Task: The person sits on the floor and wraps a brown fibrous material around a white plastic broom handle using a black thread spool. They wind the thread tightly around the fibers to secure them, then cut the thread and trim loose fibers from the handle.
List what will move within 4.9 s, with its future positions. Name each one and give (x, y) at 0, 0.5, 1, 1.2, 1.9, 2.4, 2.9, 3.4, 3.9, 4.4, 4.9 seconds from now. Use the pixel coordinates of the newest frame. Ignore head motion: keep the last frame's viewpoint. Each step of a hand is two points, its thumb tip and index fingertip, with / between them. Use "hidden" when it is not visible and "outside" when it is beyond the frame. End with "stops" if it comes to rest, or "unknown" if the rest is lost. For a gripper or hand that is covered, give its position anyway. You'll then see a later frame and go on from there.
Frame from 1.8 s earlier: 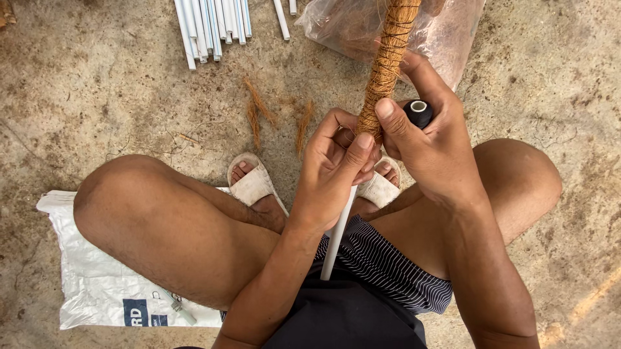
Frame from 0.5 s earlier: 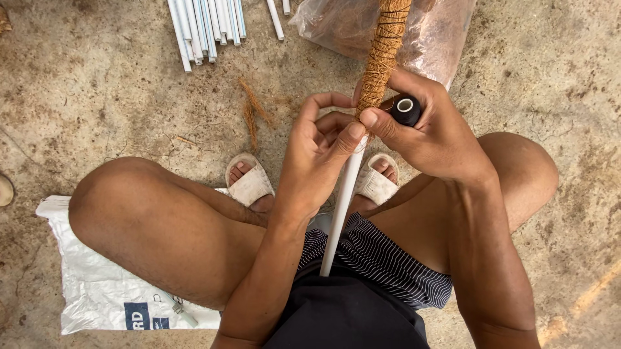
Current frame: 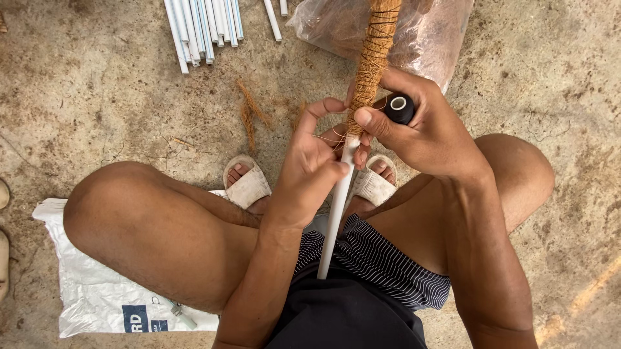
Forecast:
left hand: (354, 161)/(343, 103) (369, 155)/(354, 107) (360, 125)/(364, 131) (350, 120)/(371, 138) (343, 121)/(361, 156) (340, 112)/(343, 99) (371, 140)/(340, 126) (354, 123)/(361, 131) (344, 120)/(366, 147) (340, 121)/(361, 154) (342, 125)/(367, 155)
right hand: (357, 119)/(350, 107) (357, 125)/(355, 117) (355, 116)/(345, 102) (364, 105)/(360, 67) (365, 127)/(347, 95) (353, 124)/(346, 110) (353, 122)/(345, 109) (364, 97)/(347, 68) (359, 97)/(381, 45) (356, 102)/(370, 49) (353, 123)/(373, 113)

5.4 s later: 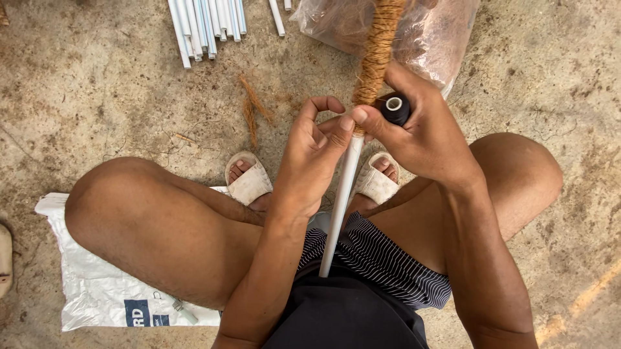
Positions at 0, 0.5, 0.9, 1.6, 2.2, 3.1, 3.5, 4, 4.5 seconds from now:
white plastic handle wrapped in brown fiber: (365, 96) (358, 94) (365, 100) (363, 118) (367, 113) (362, 108) (365, 110) (372, 114) (374, 112)
black thread spool: (394, 109) (388, 105) (405, 109) (413, 124) (405, 120) (406, 110) (414, 107) (420, 107) (408, 113)
left hand: (350, 119)/(344, 110) (363, 128)/(353, 113) (358, 126)/(354, 133) (341, 137)/(374, 124) (349, 130)/(363, 128) (346, 129)/(348, 135) (349, 130)/(353, 135) (352, 134)/(354, 143) (351, 131)/(376, 122)
right hand: (354, 117)/(354, 89) (343, 112)/(347, 98) (359, 108)/(350, 81) (368, 144)/(351, 111) (365, 141)/(354, 128) (369, 125)/(348, 90) (367, 122)/(354, 73) (375, 125)/(360, 69) (365, 137)/(354, 121)

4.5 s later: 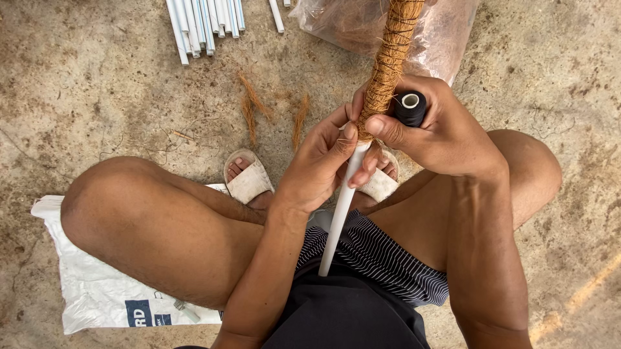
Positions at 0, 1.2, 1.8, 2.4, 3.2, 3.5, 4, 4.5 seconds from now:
white plastic handle wrapped in brown fiber: (375, 107) (360, 103) (363, 102) (364, 98) (353, 90) (342, 101) (340, 120) (357, 114)
black thread spool: (409, 108) (391, 103) (396, 100) (398, 98) (380, 97) (401, 114) (377, 135) (393, 129)
left hand: (352, 126)/(376, 118) (377, 152)/(339, 100) (393, 155)/(345, 119) (364, 128)/(346, 117) (334, 111)/(342, 127) (319, 116)/(331, 132) (318, 129)/(333, 137) (328, 129)/(367, 105)
right hand: (365, 132)/(354, 116) (351, 124)/(346, 114) (357, 124)/(350, 116) (356, 120)/(349, 112) (338, 106)/(331, 101) (353, 91)/(359, 56) (331, 157)/(307, 103) (352, 164)/(330, 138)

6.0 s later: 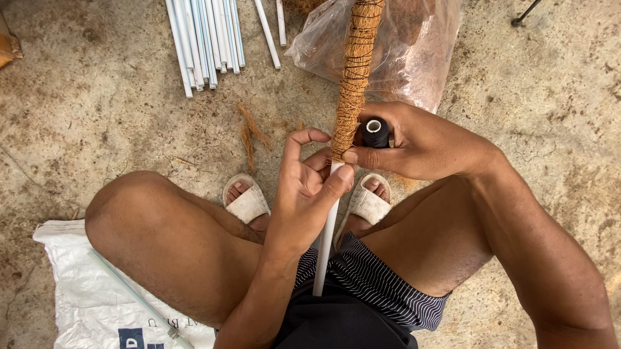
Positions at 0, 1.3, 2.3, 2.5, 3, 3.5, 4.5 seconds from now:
white plastic handle wrapped in brown fiber: (345, 128) (357, 125) (362, 125) (360, 125) (359, 126) (356, 122) (348, 123)
black thread spool: (375, 132) (390, 133) (403, 128) (403, 130) (400, 129) (396, 133) (407, 147)
left hand: (342, 169)/(328, 140) (338, 141)/(353, 139) (357, 156)/(369, 159) (357, 158)/(370, 161) (355, 159)/(368, 161) (353, 154)/(367, 158) (345, 151)/(358, 167)
right hand: (352, 163)/(349, 157) (361, 164)/(364, 162) (373, 154)/(352, 98) (373, 154)/(359, 94) (370, 154)/(353, 86) (365, 156)/(352, 85) (375, 165)/(374, 160)

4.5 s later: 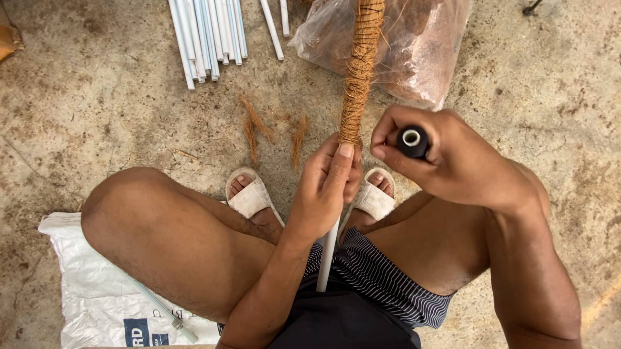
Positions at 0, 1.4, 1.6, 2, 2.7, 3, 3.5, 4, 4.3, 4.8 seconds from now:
white plastic handle wrapped in brown fiber: (351, 116) (354, 116) (354, 117) (354, 117) (356, 116) (357, 117) (353, 112) (360, 99) (362, 90) (345, 91)
black thread spool: (412, 142) (406, 142) (405, 139) (401, 136) (411, 140) (413, 137) (424, 118) (425, 136) (405, 153) (426, 167)
left hand: (347, 146)/(361, 162) (337, 146)/(346, 170) (337, 146)/(346, 172) (350, 149)/(349, 181) (336, 140)/(344, 173) (336, 138)/(346, 174) (335, 142)/(357, 163) (361, 135)/(368, 130) (350, 125)/(371, 147) (353, 133)/(341, 112)
right hand: (379, 161)/(378, 155) (374, 158)/(373, 147) (373, 156)/(370, 145) (369, 152)/(366, 143) (375, 156)/(371, 144) (374, 154)/(372, 145) (381, 148)/(376, 145) (375, 163)/(373, 157) (357, 161)/(360, 156) (365, 185)/(372, 181)

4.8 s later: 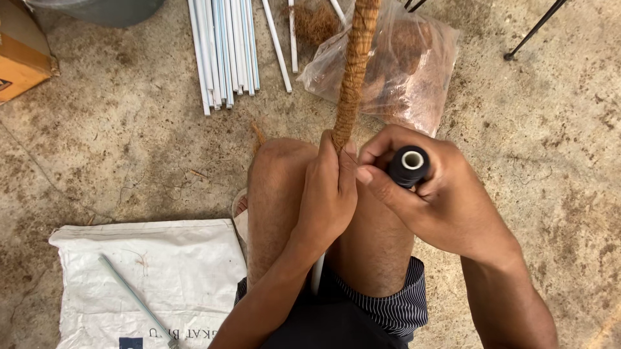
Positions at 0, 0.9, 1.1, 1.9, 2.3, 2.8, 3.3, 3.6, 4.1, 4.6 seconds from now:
white plastic handle wrapped in brown fiber: (344, 122) (367, 144) (376, 151) (452, 192) (407, 148) (416, 184) (414, 176) (368, 155) (381, 148) (456, 243)
black thread spool: (409, 166) (381, 145) (357, 128) (385, 144) (391, 246) (393, 178) (374, 155) (421, 181) (332, 251) (345, 174)
left hand: (352, 152)/(341, 140) (333, 164)/(368, 190) (339, 168)/(374, 195) (398, 223)/(392, 254) (387, 217)/(381, 203) (356, 205)/(381, 239) (359, 192)/(384, 235) (320, 176)/(359, 211) (366, 198)/(361, 170) (404, 248)/(418, 276)
right hand: (363, 182)/(368, 181) (376, 130)/(347, 126) (366, 145)/(339, 123) (368, 179)/(359, 175) (383, 268)/(374, 247) (406, 183)/(395, 175) (390, 166)/(364, 152) (438, 181)/(422, 176) (332, 267)/(323, 248) (332, 195)/(323, 182)

